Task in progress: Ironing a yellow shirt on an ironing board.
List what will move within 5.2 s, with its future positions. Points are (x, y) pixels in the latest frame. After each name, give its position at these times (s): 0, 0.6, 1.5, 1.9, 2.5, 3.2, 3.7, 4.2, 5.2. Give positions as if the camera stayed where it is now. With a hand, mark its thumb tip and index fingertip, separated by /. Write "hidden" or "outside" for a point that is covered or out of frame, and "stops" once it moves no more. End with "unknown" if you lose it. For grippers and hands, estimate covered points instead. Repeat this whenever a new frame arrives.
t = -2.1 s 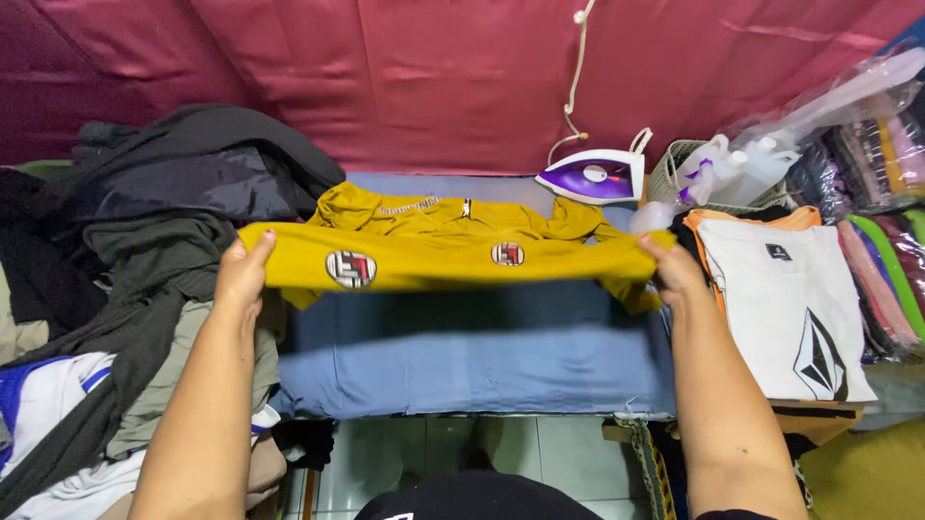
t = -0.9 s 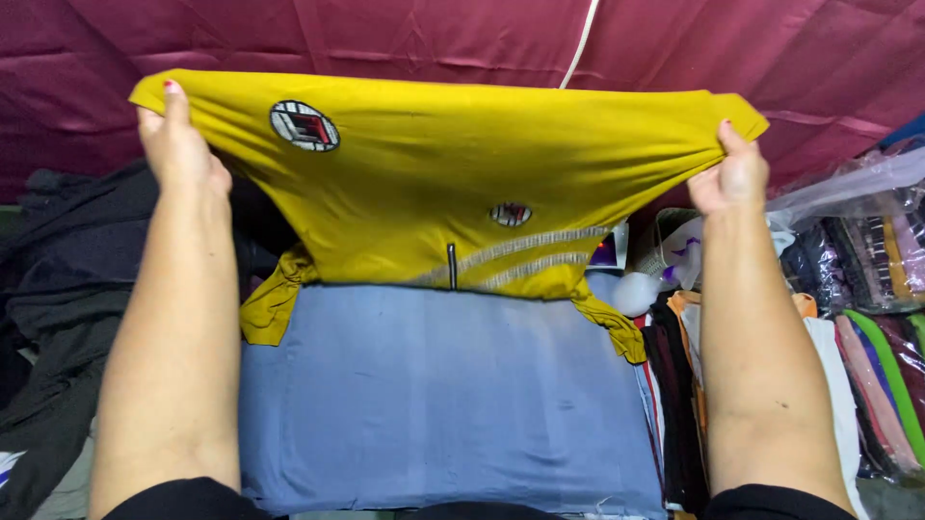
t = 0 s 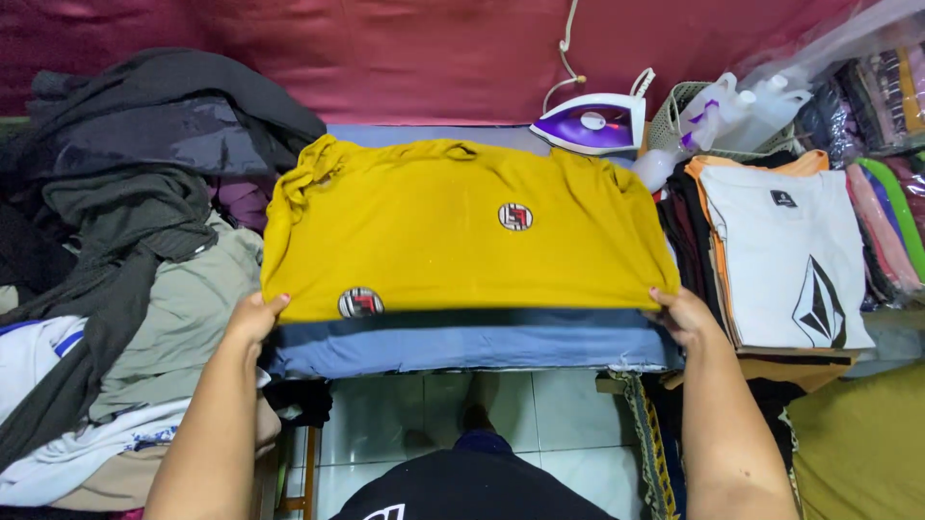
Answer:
yellow long-sleeved shirt: (465, 231) (467, 243) (462, 261) (466, 260) (474, 245) (469, 237) (484, 238) (482, 207) (469, 208)
purple and white iron: (593, 126) (593, 126) (593, 126) (593, 126) (593, 126) (505, 100) (586, 135) (606, 137) (606, 137)
left hand: (287, 293)/(290, 290) (282, 325)/(288, 318) (284, 330)/(259, 309) (369, 259)/(375, 238) (400, 151)/(408, 134) (405, 157)/(415, 151) (397, 143)/(404, 131) (398, 101)/(408, 91) (377, 103)/(385, 88)
right hand: (649, 290)/(645, 281) (668, 324)/(663, 320) (672, 334)/(680, 324) (593, 284)/(580, 267) (582, 141)/(576, 135) (509, 107)/(502, 92) (584, 115)/(574, 106) (534, 157)/(516, 156) (523, 109)/(525, 106)

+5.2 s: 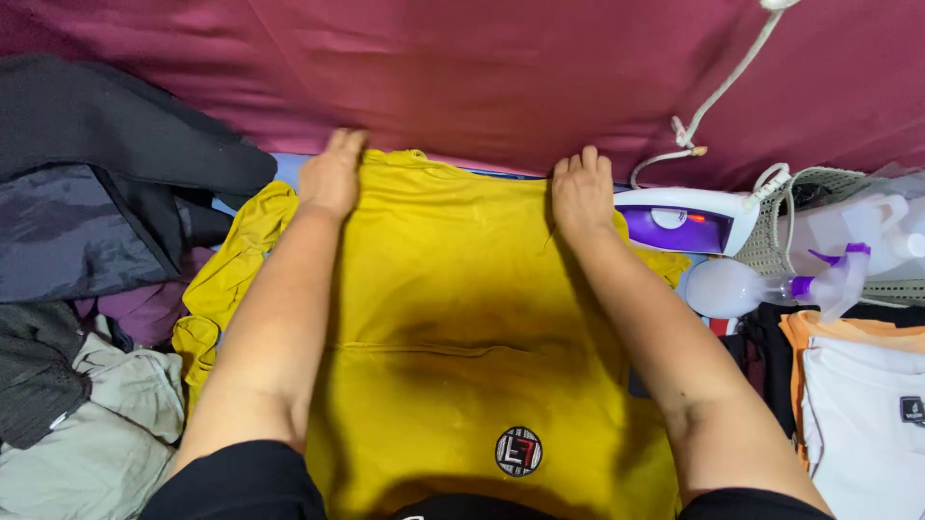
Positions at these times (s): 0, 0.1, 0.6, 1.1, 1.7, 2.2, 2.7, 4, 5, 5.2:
yellow long-sleeved shirt: (462, 339) (463, 338) (451, 350) (456, 373) (453, 392) (456, 372) (461, 362) (455, 361) (454, 350) (446, 347)
left hand: (347, 159)/(362, 134) (380, 170)/(392, 137) (392, 208)/(393, 193) (295, 406)/(299, 370) (251, 359)/(246, 349) (310, 378)/(301, 340) (258, 473)/(289, 437) (397, 367)/(419, 343) (370, 327)/(374, 302) (327, 320)/(343, 299)
right hand: (565, 180)/(569, 172) (554, 172)/(560, 175) (528, 245)/(527, 238) (611, 445)/(641, 407) (674, 435)/(685, 424) (634, 416)/(652, 392) outside/(630, 511) (696, 367)/(686, 351) (657, 332)/(656, 313) (579, 360)/(575, 340)

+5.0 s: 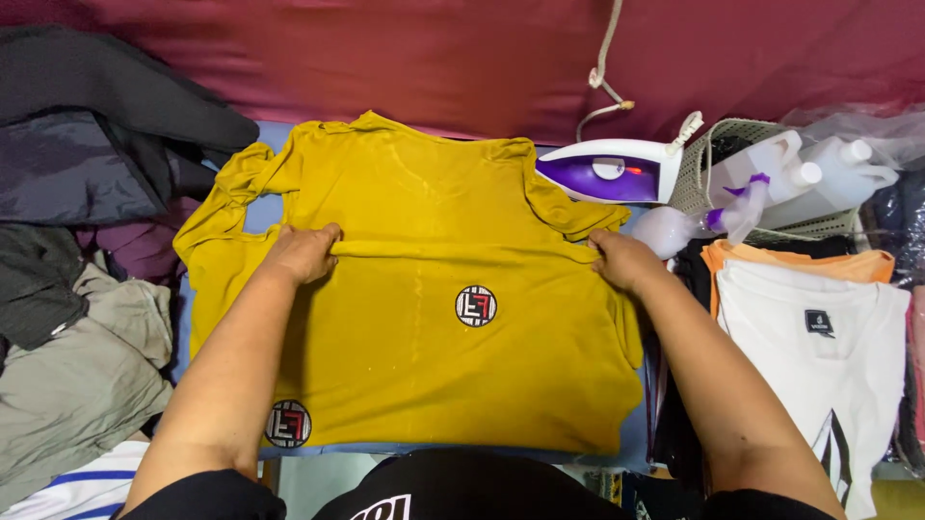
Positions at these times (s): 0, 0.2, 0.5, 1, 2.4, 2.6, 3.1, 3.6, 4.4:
left hand: (332, 261)/(337, 239) (292, 254)/(309, 237) (259, 209)/(256, 205) (291, 200)/(276, 191) (362, 218)/(373, 211) (364, 213)/(369, 204) (324, 256)/(304, 216) (342, 446)/(351, 382) (285, 441)/(307, 402)
right hand: (592, 266)/(591, 249) (517, 284)/(514, 266) (473, 275)/(480, 237) (432, 298)/(436, 260) (510, 248)/(499, 230) (514, 223)/(515, 220) (505, 263)/(526, 228) (545, 430)/(558, 392) (608, 475)/(604, 466)

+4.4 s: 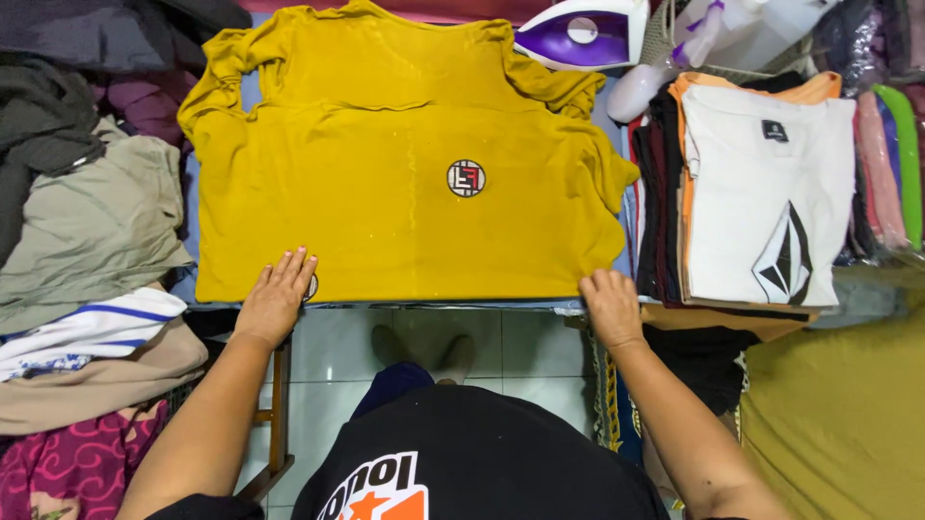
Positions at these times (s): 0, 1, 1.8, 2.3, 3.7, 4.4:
yellow long-sleeved shirt: (409, 166) (396, 148) stops
purple and white iron: (584, 35) (584, 35) (584, 35) (575, 32) (323, 98) (297, 91)
left hand: (293, 290)/(310, 256) (340, 254)/(337, 212) (363, 194)/(368, 156) (360, 120)/(349, 86) (241, 101)/(247, 95) (208, 100)/(200, 78)
right hand: (589, 297)/(586, 290) (462, 256)/(473, 219) (465, 179)/(477, 137) (558, 19)/outside (275, 77)/(294, 65) (248, 69)/(271, 54)

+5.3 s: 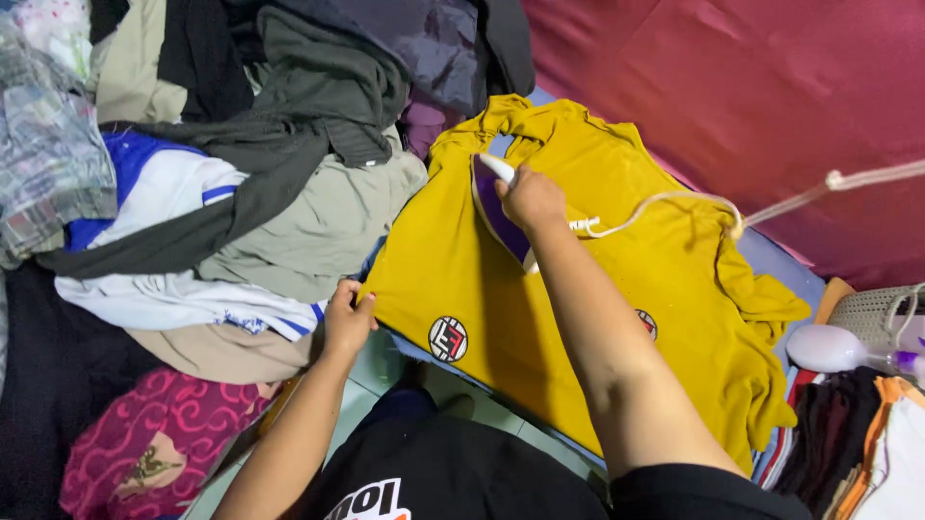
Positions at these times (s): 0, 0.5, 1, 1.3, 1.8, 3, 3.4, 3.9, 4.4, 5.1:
yellow long-sleeved shirt: (578, 274) (564, 273) (562, 283) (557, 285) (574, 300) (586, 315) stops
purple and white iron: (509, 209) (508, 341) (495, 285) (599, 418) (483, 362) (596, 249) (584, 328) (632, 393) (683, 321) (702, 407)
left hand: (373, 295)/(365, 293) (360, 290)/(355, 289) (360, 297)/(350, 296) (358, 300)/(348, 298) (367, 305)/(356, 298) (494, 366)/(502, 291) (498, 368)/(504, 296) (530, 367)/(546, 314) (529, 369)/(547, 318) (535, 368)/(554, 315)
right hand: (497, 187)/(520, 182) (501, 336)/(524, 322) (481, 263)/(503, 254) (594, 405)/(620, 400) (474, 350)/(495, 335) (584, 226)/(611, 236) (567, 318)/(591, 312) (628, 377)/(649, 392) (689, 292)/(706, 308) (706, 386)/(727, 402)

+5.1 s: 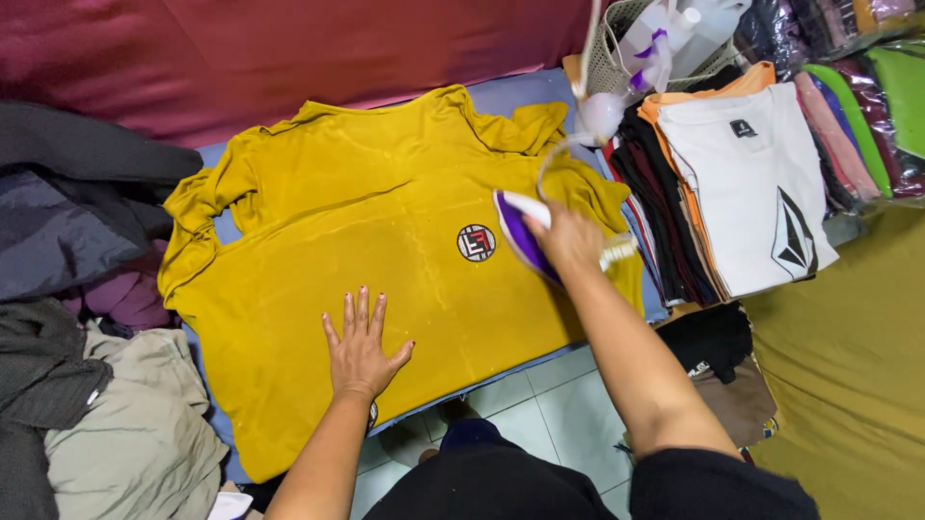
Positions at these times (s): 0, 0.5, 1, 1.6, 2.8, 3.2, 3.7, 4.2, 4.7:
purple and white iron: (538, 235) (552, 294) (556, 195) (581, 295) (445, 341) (539, 294) (413, 205) (488, 75) (487, 96)
left hand: (410, 344)/(380, 294) (410, 345)/(381, 296) (410, 345)/(382, 296) (409, 346)/(381, 297) (321, 397)/(282, 363) (338, 370)/(323, 329) (353, 260)/(303, 226) (352, 258)/(299, 223) (349, 263)/(295, 227)
right hand: (525, 219)/(552, 211) (540, 282)/(565, 275) (550, 166)/(577, 169) (572, 278)/(598, 280) (424, 338)/(445, 316) (524, 281)/(548, 265) (390, 202)/(407, 184) (481, 75)/(497, 48) (464, 95)/(479, 75)

